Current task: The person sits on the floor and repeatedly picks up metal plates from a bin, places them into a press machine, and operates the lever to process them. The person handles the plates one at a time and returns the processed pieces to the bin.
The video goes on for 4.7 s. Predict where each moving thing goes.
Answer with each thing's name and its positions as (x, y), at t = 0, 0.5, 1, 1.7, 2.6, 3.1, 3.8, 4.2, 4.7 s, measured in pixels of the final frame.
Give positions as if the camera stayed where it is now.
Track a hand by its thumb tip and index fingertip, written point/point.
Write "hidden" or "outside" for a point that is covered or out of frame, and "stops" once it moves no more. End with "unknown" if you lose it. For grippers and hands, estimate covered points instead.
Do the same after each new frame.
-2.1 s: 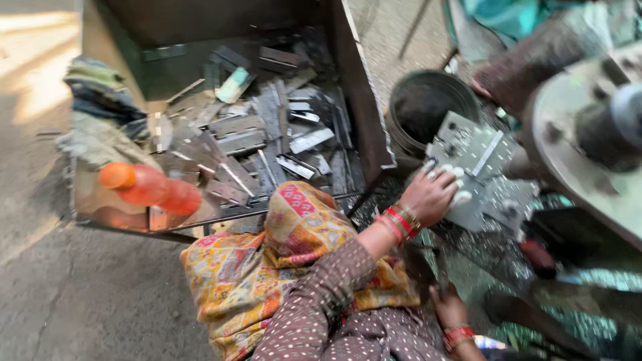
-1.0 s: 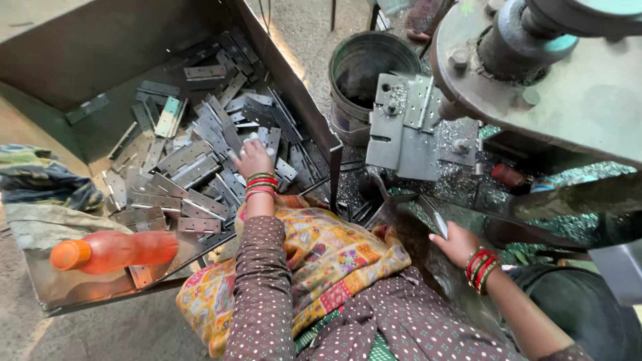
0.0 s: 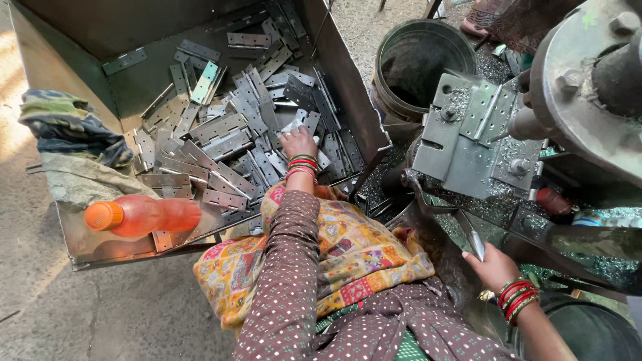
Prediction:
steel hinge plate: (300, 124) (281, 110) (263, 90) (381, 140) (470, 178) stops
metal press lever: (475, 243) (474, 236) (478, 237) (469, 237) (466, 236) (462, 239) (466, 237) (472, 235) (459, 236)
left hand: (310, 134)/(299, 129) (288, 129)/(285, 131) (263, 104)/(255, 98) (361, 156)/(362, 147) (436, 226)/(444, 195) (450, 216)/(449, 199) (452, 233)/(457, 198) (461, 243)/(462, 209) (447, 228)/(448, 202)
right hand: (465, 253)/(477, 254) (464, 250)/(477, 254) (467, 250)/(482, 255) (458, 249)/(474, 251) (455, 247)/(471, 247) (452, 251)/(468, 252) (456, 250)/(471, 249) (460, 248)/(476, 248) (453, 251)/(468, 250)

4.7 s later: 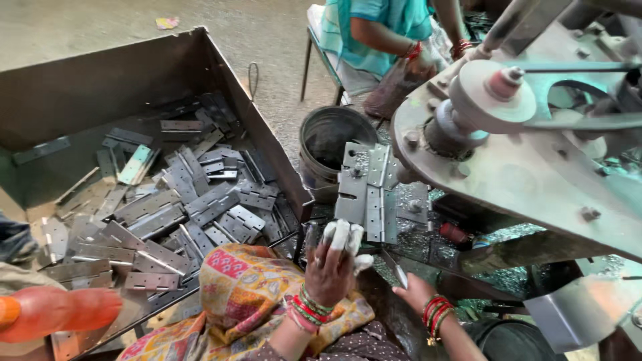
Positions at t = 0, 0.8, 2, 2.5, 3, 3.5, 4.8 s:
steel hinge plate: (383, 166) (383, 166) (389, 160) (390, 156) (387, 154) (385, 153) hidden
steel hinge plate: (380, 215) (380, 215) (389, 207) (390, 203) (384, 196) (383, 197) (385, 186)
left hand: (366, 258)/(360, 234) (395, 289)/(379, 249) (394, 240)/(384, 220) (393, 224)/(381, 205) (387, 225)/(375, 206) (382, 225)/(373, 207) (382, 217)/(373, 203)

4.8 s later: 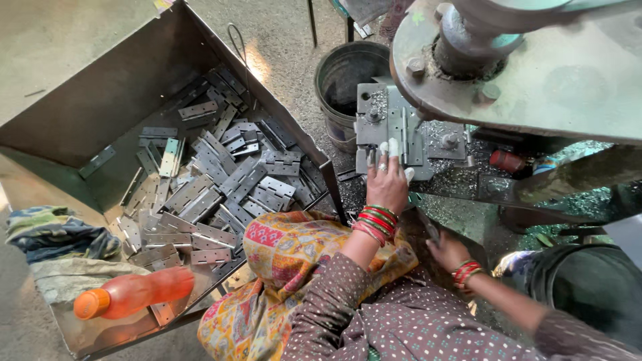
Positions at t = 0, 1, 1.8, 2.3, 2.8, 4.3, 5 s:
steel hinge plate: (404, 135) (402, 111) (403, 119) (417, 168) (354, 155) (407, 151) (406, 145)
left hand: (404, 171)/(393, 157) (392, 148)/(392, 142) (411, 162)/(398, 141) (413, 184)/(414, 175) (384, 158)/(381, 146) (422, 179)/(402, 162) (412, 172)/(400, 159)
right hand: (426, 240)/(439, 236) (420, 242)/(431, 238) (433, 233)/(449, 229) (434, 233)/(451, 229) (431, 234)/(447, 230) (431, 233)/(448, 230) (425, 234)/(437, 231)

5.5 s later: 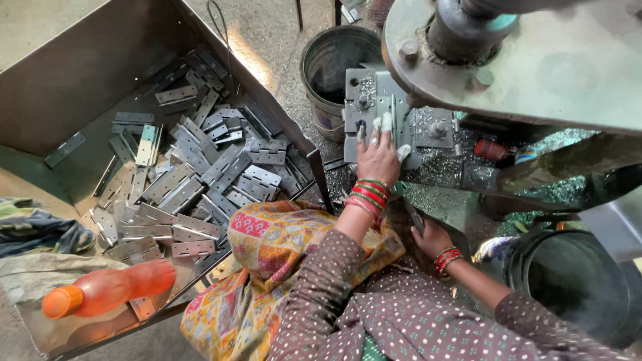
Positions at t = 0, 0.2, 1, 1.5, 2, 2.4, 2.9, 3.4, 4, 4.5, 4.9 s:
steel hinge plate: (393, 120) (398, 126) (398, 97) (397, 91) (397, 91) (397, 91) (397, 91) (397, 91) (397, 91) (397, 91) (396, 84)
steel hinge plate: (267, 151) (267, 151) (267, 151) (267, 151) (267, 151) (265, 144) (268, 144) (319, 157) (346, 153) (395, 150) (398, 135)
metal press lever: (415, 220) (426, 221) (419, 220) (432, 213) (434, 214) (439, 216) (436, 206) (433, 206) (432, 208) (430, 206) (427, 210)
left hand: (396, 149)/(388, 136) (396, 158)/(390, 145) (395, 135)/(390, 128) (301, 157)/(284, 151) (294, 151)/(271, 144) (267, 135)/(263, 132) (241, 173)/(230, 164) (287, 170)/(277, 160) (320, 172)/(312, 164) (399, 187)/(375, 153) (404, 163)/(391, 144)
right hand: (411, 225)/(422, 219) (421, 231)/(436, 230) (416, 230)/(429, 225) (426, 225)/(442, 224) (428, 226)/(442, 225) (428, 226)/(443, 222) (432, 219)/(447, 215) (428, 219)/(443, 216) (427, 219)/(442, 217) (423, 221)/(439, 215) (423, 223)/(438, 218)

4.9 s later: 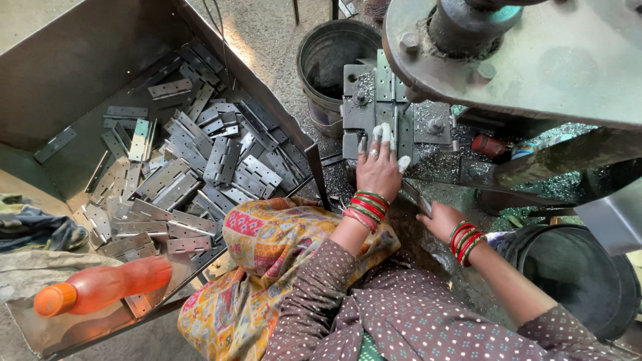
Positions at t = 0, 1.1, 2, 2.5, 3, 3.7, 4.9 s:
steel hinge plate: (395, 128) (393, 115) (397, 96) (392, 88) (395, 88) (407, 136) (393, 124)
metal press lever: (422, 205) (421, 210) (423, 201) (422, 199) (426, 209) (428, 203) (414, 216)
left hand: (400, 157)/(388, 138) (401, 143)/(384, 127) (389, 133)/(389, 131) (384, 117)/(383, 116) (388, 113)/(386, 110) (395, 154)/(391, 143) (400, 154)/(386, 142)
right hand: (419, 217)/(434, 212) (416, 221)/(432, 219) (418, 216)/(434, 212) (416, 212)/(433, 212) (421, 220)/(436, 206) (420, 216)/(432, 202) (411, 227)/(423, 220)

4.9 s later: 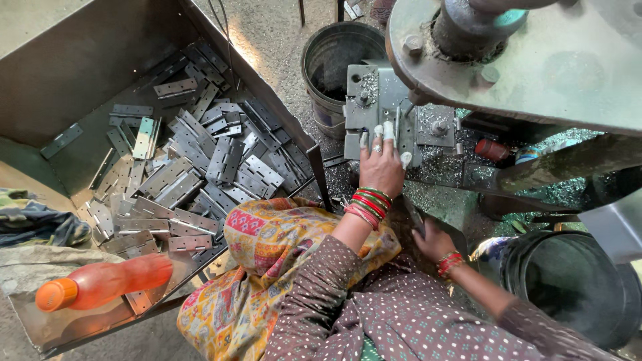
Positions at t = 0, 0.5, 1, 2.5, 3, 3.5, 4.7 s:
steel hinge plate: (397, 127) (393, 116) (402, 98) (397, 87) (397, 87) (397, 87) hidden
steel hinge plate: (259, 176) (259, 176) (259, 176) (251, 174) (270, 160) (400, 141) (391, 121)
metal press lever: (416, 220) (415, 219) (421, 217) (427, 210) (430, 206) (428, 210) (410, 221)
left hand: (404, 157)/(389, 146) (394, 141)/(387, 130) (396, 135)/(394, 130) (278, 166)/(271, 161) (252, 176)/(243, 163) (400, 177)/(383, 156) (391, 155)/(384, 142)
right hand: (413, 231)/(426, 225) (413, 229)/(425, 219) (416, 230)/(429, 222) (418, 224)/(432, 219) (421, 219)/(438, 214) (421, 223)/(439, 218) (408, 230)/(420, 222)

